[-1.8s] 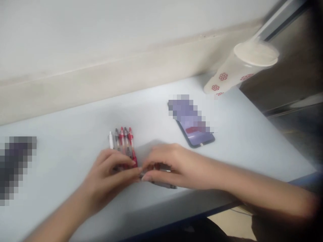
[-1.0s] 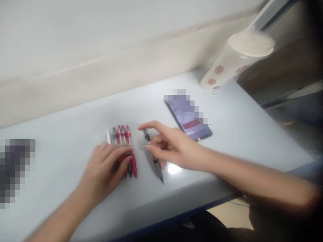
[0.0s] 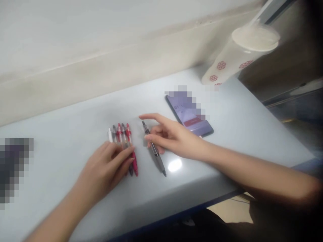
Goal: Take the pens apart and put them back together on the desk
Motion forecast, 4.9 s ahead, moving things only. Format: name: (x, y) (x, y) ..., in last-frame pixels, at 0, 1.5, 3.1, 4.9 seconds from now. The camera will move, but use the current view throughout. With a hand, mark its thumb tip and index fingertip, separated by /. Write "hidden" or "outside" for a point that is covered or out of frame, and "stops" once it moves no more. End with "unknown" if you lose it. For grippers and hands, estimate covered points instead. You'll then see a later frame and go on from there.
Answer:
black gel pen: (154, 149) (155, 148) (153, 149) (147, 149)
red gel pen: (132, 149) (132, 149) (132, 149) (124, 161)
left hand: (127, 158)/(135, 149) (124, 159)/(134, 149) (131, 132)/(124, 138) (123, 144)/(124, 149)
right hand: (147, 137)/(138, 121) (149, 138)/(144, 125) (146, 130)/(145, 125) (148, 154)/(145, 140)

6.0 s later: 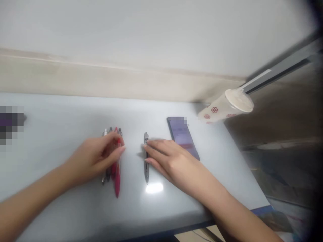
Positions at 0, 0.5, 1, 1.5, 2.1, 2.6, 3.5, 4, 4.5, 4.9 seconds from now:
red gel pen: (117, 163) (118, 158) (116, 155) (137, 153) (137, 154) (135, 150) (145, 140) (137, 150) (135, 155) (131, 157)
left hand: (122, 148)/(121, 150) (120, 140)/(118, 144) (112, 131)/(108, 135) (124, 150)/(121, 148) (123, 154)/(126, 156) (122, 151)/(124, 153) (121, 147)/(123, 151) (124, 153)/(126, 156) (125, 156)/(129, 157) (124, 152)/(118, 146)
right hand: (147, 159)/(143, 149) (146, 161)/(142, 147) (146, 160)/(145, 152) (146, 156)/(163, 173) (146, 158)/(146, 155) (147, 153)/(151, 152) (165, 135)/(172, 131) (149, 151)/(156, 160) (146, 159)/(148, 161) (144, 171)/(154, 180)

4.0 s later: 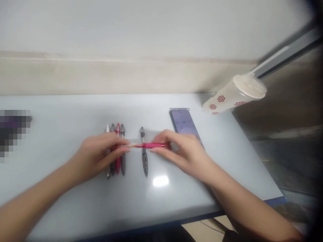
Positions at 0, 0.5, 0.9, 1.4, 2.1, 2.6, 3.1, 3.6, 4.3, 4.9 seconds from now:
black gel pen: (144, 152) (144, 152) (144, 152) (144, 152) (160, 140) (157, 138) (157, 135) (155, 138) (156, 138) (155, 135)
red gel pen: (140, 145) (138, 150) (134, 152) (135, 152) (140, 142) (148, 141) stops
left hand: (127, 148)/(129, 151) (128, 151)/(132, 152) (126, 147)/(120, 142) (132, 138)/(126, 124) (148, 130)/(145, 123) (155, 124)/(149, 122) (151, 125)/(150, 118) (151, 125)/(150, 123) (150, 124)/(150, 121) (147, 122)/(144, 119)
right hand: (151, 145)/(159, 154) (148, 154)/(151, 155) (147, 165)/(158, 173) (136, 170)/(148, 179) (159, 146)/(157, 145) (157, 144)/(159, 140) (156, 145)/(156, 136) (155, 144)/(156, 142) (155, 144)/(156, 141) (156, 143)/(155, 135)

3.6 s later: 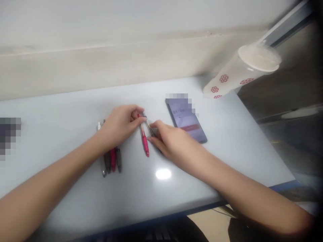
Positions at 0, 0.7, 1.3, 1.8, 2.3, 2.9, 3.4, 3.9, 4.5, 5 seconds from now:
gray grip gel pen: (118, 152) (118, 152) (118, 152) (118, 152) (118, 143) (132, 141) (135, 152) (135, 143) (132, 136) (136, 130)
left hand: (145, 117)/(145, 114) (144, 116)/(144, 113) (140, 114)/(137, 111) (126, 124)/(103, 130) (127, 121)/(109, 127) (117, 139)/(112, 144) (128, 154)/(124, 151) (128, 146)/(118, 149) (123, 137)/(117, 145) (118, 134)/(114, 145)
right hand: (152, 137)/(153, 134) (152, 137)/(153, 133) (152, 136)/(150, 127) (150, 138)/(150, 132) (146, 138)/(150, 138) (139, 150)/(151, 157) (140, 153)/(153, 170) (146, 146)/(150, 146) (144, 139)/(150, 139) (155, 129)/(167, 131)

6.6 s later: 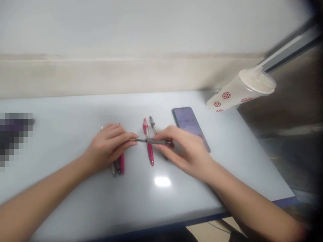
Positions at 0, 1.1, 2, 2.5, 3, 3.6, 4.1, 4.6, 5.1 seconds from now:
gray grip gel pen: (144, 141) (144, 143) (148, 128) (144, 142) (144, 144) (144, 144) (143, 143) (141, 143) (139, 143)
left hand: (133, 141)/(137, 140) (130, 142)/(137, 142) (147, 108)/(143, 101) (147, 120)/(138, 119) (147, 122)/(140, 123) (147, 122)/(141, 123) (149, 123)/(140, 121) (147, 124)/(141, 121) (130, 124)/(122, 118)
right hand: (156, 144)/(154, 142) (153, 146)/(160, 159) (150, 151)/(153, 148) (153, 146)/(156, 146) (153, 149)/(159, 148) (152, 148)/(161, 148) (160, 140)/(160, 140) (159, 141)/(155, 139) (158, 142)/(154, 141)

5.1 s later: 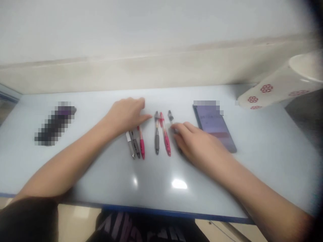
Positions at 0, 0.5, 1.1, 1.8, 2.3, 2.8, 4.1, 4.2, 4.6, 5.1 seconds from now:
red gel pen: (141, 138) (151, 132) (159, 131) (164, 130) (163, 127) (164, 126) (175, 117) (175, 117) (176, 115) (175, 119)
left hand: (149, 116)/(143, 110) (144, 112)/(147, 112) (147, 114)/(147, 121) (150, 126)/(148, 130) (150, 124)/(148, 129) (150, 123)/(150, 128) (148, 120)/(147, 125) stops
right hand: (176, 135)/(172, 134) (175, 136)/(173, 137) (169, 137)/(178, 153) (175, 134)/(175, 137) (176, 131)/(176, 133) (175, 130)/(179, 132) (211, 109)/(215, 108) (211, 108)/(215, 108) (216, 105)/(220, 107) (215, 107)/(219, 108)

